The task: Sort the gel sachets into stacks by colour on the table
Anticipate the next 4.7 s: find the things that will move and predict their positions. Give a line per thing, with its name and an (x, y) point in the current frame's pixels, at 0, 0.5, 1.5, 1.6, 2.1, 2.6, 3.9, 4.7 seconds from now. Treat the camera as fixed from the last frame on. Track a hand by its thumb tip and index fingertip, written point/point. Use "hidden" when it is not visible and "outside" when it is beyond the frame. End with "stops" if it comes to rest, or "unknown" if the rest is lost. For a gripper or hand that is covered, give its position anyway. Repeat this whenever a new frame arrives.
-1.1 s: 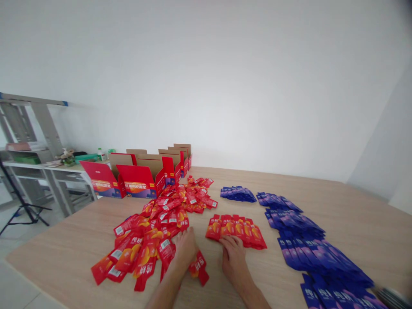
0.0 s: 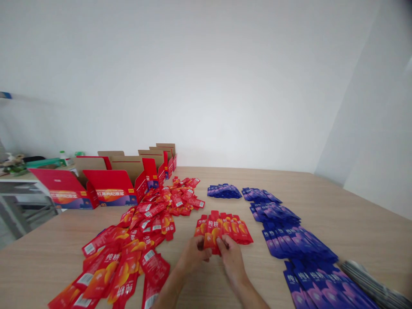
red gel sachet: (212, 233) (205, 238) (201, 250) (202, 251) (206, 256) (213, 246) (209, 229) (209, 227)
left hand: (213, 250)/(211, 245) (206, 233)/(207, 232) (200, 227)/(199, 233) (201, 225)/(202, 231) (206, 228)/(207, 234) (207, 234)/(204, 235) (203, 239)/(206, 228) (202, 240)/(208, 229)
right hand: (217, 237)/(219, 248) (210, 249)/(211, 255) (205, 261)/(206, 264) (205, 262)/(205, 265) (210, 244)/(208, 256) (218, 236)/(218, 249) (216, 239)/(210, 234) (216, 241)/(211, 234)

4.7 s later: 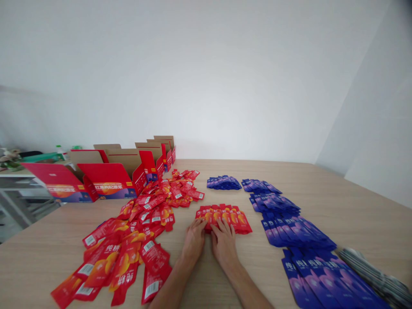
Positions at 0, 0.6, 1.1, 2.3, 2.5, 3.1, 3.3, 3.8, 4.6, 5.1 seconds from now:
red gel sachet: (154, 255) (149, 257) (156, 248) (206, 249) (206, 247) (212, 260) (213, 262) (221, 245) (218, 237) (220, 242)
left hand: (201, 231)/(207, 220) (178, 246)/(175, 231) (174, 254)/(172, 239) (202, 222)/(201, 231) (203, 218)/(202, 228) (210, 226)/(210, 237) (211, 227)/(212, 238) (226, 245)/(221, 249) (213, 227)/(216, 242) (217, 216)/(215, 227)
right hand: (215, 232)/(210, 225) (203, 245)/(195, 238) (201, 248)/(193, 243) (210, 232)/(210, 241) (211, 232)/(211, 240) (217, 227)/(216, 240) (217, 226)/(216, 239) (229, 220)/(229, 232) (223, 225)/(222, 236) (225, 226)/(223, 237)

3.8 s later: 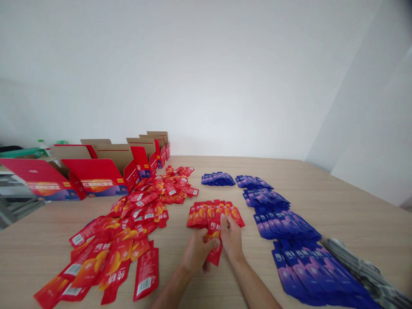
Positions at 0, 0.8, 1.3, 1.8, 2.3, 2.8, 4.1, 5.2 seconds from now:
red gel sachet: (214, 239) (212, 232) (212, 235) (223, 222) (233, 214) (233, 213) hidden hidden
red gel sachet: (147, 273) (147, 273) (147, 273) (147, 273) (147, 273) (147, 273) (140, 277) (194, 242)
left hand: (219, 239)/(214, 243) (207, 222)/(210, 237) (210, 211)/(208, 222) (215, 208)/(212, 211) (230, 223)/(234, 219) (228, 221)/(233, 220) (160, 255)/(160, 247) (194, 219)/(193, 224)
right hand: (223, 215)/(222, 227) (217, 220)/(216, 230) (219, 221)/(217, 232) (230, 221)/(227, 225) (243, 219)/(238, 215) (242, 220)/(236, 217) (196, 243)/(185, 237) (198, 232)/(198, 240)

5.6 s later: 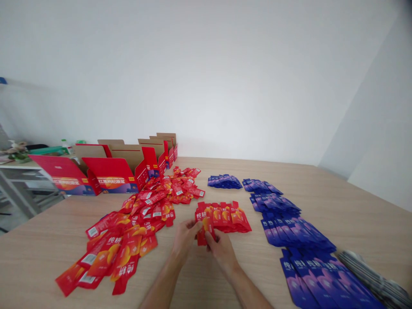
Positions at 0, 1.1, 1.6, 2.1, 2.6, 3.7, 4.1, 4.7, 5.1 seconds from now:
red gel sachet: (204, 227) (231, 218) (237, 216) (236, 215) (228, 214) hidden hidden hidden hidden
red gel sachet: (167, 212) (167, 212) (167, 212) (167, 212) (167, 212) (169, 213) (169, 212) (189, 236) (201, 246)
left hand: (203, 220)/(203, 224) (223, 218)/(225, 212) (229, 220)/(228, 212) (226, 224)/(228, 217) (215, 224)/(217, 213) (175, 222)/(169, 220) (172, 221)/(172, 215) (185, 213)/(182, 211) (201, 218)/(201, 223)
right hand: (206, 231)/(205, 241) (243, 228)/(239, 214) (243, 227)/(238, 218) (243, 227)/(239, 217) (233, 227)/(226, 216) (212, 237)/(204, 227) (213, 237)/(204, 228) (205, 232)/(203, 222) (203, 232)/(203, 241)

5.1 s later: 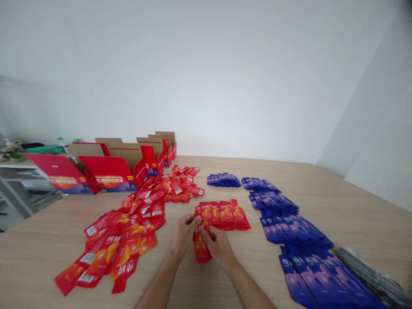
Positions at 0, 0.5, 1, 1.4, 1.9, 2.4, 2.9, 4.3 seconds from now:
red gel sachet: (201, 244) (197, 239) (202, 220) (208, 214) (217, 212) (219, 212) (216, 214) hidden
left hand: (200, 216)/(200, 221) (192, 211)/(190, 222) (201, 216)/(201, 222) (212, 226)/(209, 226) (220, 216)/(211, 206) (216, 218)/(211, 211) (211, 221)/(207, 211) (183, 237)/(175, 227)
right hand: (203, 230)/(203, 239) (199, 235)/(197, 247) (207, 226)/(208, 233) (214, 223)/(212, 225) (232, 221)/(229, 212) (233, 224)/(229, 214) (231, 223)/(229, 213) (192, 240)/(186, 231)

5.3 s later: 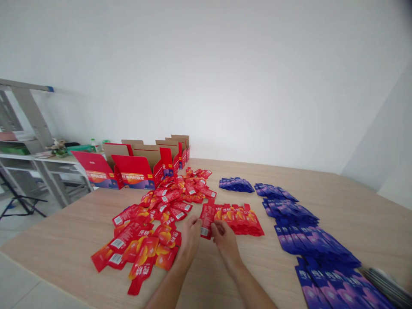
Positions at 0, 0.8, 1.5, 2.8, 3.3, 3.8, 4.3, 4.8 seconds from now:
red gel sachet: (207, 220) (219, 223) (222, 234) (223, 217) (223, 215) hidden hidden hidden
left hand: (200, 220)/(200, 227) (217, 218)/(214, 218) (219, 220)/(219, 230) (214, 215)/(218, 215) (221, 218)/(225, 213) (219, 217)/(222, 211) unknown
right hand: (212, 223)/(211, 223) (224, 225)/(222, 227) (228, 220)/(226, 228) (236, 227)/(235, 217) (235, 226)/(235, 218) (235, 224)/(236, 216) (230, 227)/(227, 220) (242, 233)/(249, 214)

